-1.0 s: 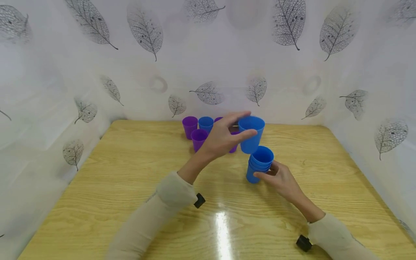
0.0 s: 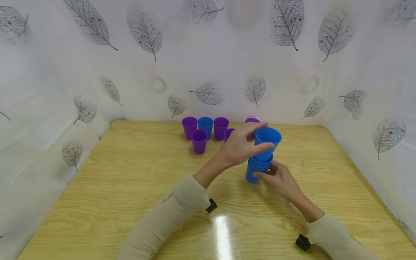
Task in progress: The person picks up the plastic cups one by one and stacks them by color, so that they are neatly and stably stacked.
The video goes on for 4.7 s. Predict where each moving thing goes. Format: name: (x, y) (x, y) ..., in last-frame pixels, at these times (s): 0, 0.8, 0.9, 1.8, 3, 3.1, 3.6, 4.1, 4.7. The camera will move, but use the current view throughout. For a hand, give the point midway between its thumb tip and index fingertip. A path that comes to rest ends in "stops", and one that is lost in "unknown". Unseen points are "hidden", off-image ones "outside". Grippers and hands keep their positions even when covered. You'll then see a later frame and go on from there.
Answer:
blue plastic cup: (266, 144) (262, 154) stops
left hand: (271, 134) (268, 140) (265, 139) (244, 134) (205, 115) (203, 114) (203, 116) (206, 119) (206, 121)

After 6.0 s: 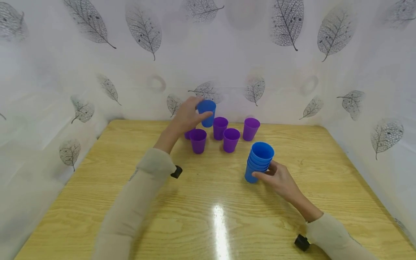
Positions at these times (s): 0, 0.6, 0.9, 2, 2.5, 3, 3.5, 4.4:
blue plastic cup: (207, 113) (209, 125) (211, 131) (241, 139) (257, 132) (266, 138) (269, 142) (263, 150)
left hand: (208, 106) (210, 115) (212, 121) (244, 128) (262, 122) (271, 127) (274, 135) (252, 141)

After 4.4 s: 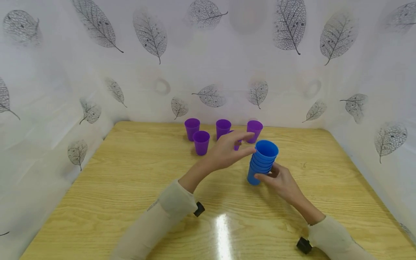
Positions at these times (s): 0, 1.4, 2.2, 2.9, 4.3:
blue plastic cup: (266, 152) (278, 142) (286, 136) (298, 124) (299, 116)
stack of blue plastic cups: (259, 170) (270, 159) (278, 152) (289, 140) (290, 132)
left hand: (255, 143) (204, 161) (192, 147) (197, 141) (202, 136)
right hand: (257, 168) (270, 157) (277, 151) (288, 139) (293, 132)

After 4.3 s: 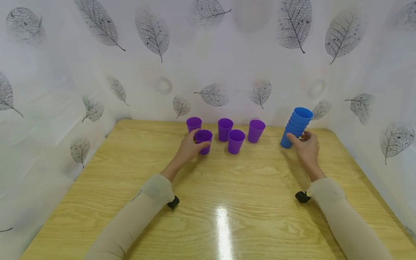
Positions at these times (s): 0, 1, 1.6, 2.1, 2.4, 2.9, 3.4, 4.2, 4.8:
purple plastic cup: (203, 142) (201, 151) (198, 158) (196, 166) (196, 167) (197, 168) (196, 166) (185, 158) (183, 160)
purple plastic cup: (256, 131) (256, 131) (256, 131) (256, 131) (256, 131) (256, 131) (257, 132) (261, 128) (246, 127)
left hand: (204, 135) (202, 147) (200, 155) (198, 163) (198, 164) (198, 165) (197, 163) (187, 155) (184, 157)
right hand: (296, 132) (284, 139) (272, 137) (268, 133) (264, 131) (259, 128) (257, 127) (261, 123) (244, 122)

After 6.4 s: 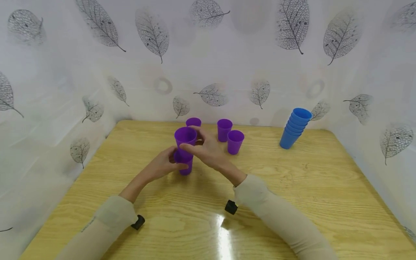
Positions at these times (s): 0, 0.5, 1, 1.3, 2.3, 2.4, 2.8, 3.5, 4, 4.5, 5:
purple plastic cup: (186, 142) (182, 154) stops
right hand: (184, 137) (182, 140) (190, 140) (196, 144) (238, 156) (242, 155) (248, 147) (237, 140) stops

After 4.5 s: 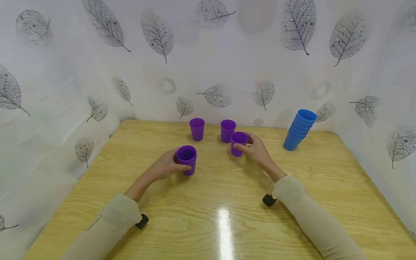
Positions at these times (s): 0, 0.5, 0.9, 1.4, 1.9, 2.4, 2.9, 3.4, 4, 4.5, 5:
purple plastic cup: (239, 144) (241, 146) (242, 149) (236, 153) (227, 154) (214, 149) (202, 142) (191, 139) (186, 139) (186, 151) (186, 151)
right hand: (237, 139) (239, 141) (239, 145) (234, 150) (225, 149) (210, 144) (198, 137) (186, 136) (182, 135) (189, 134) (199, 136)

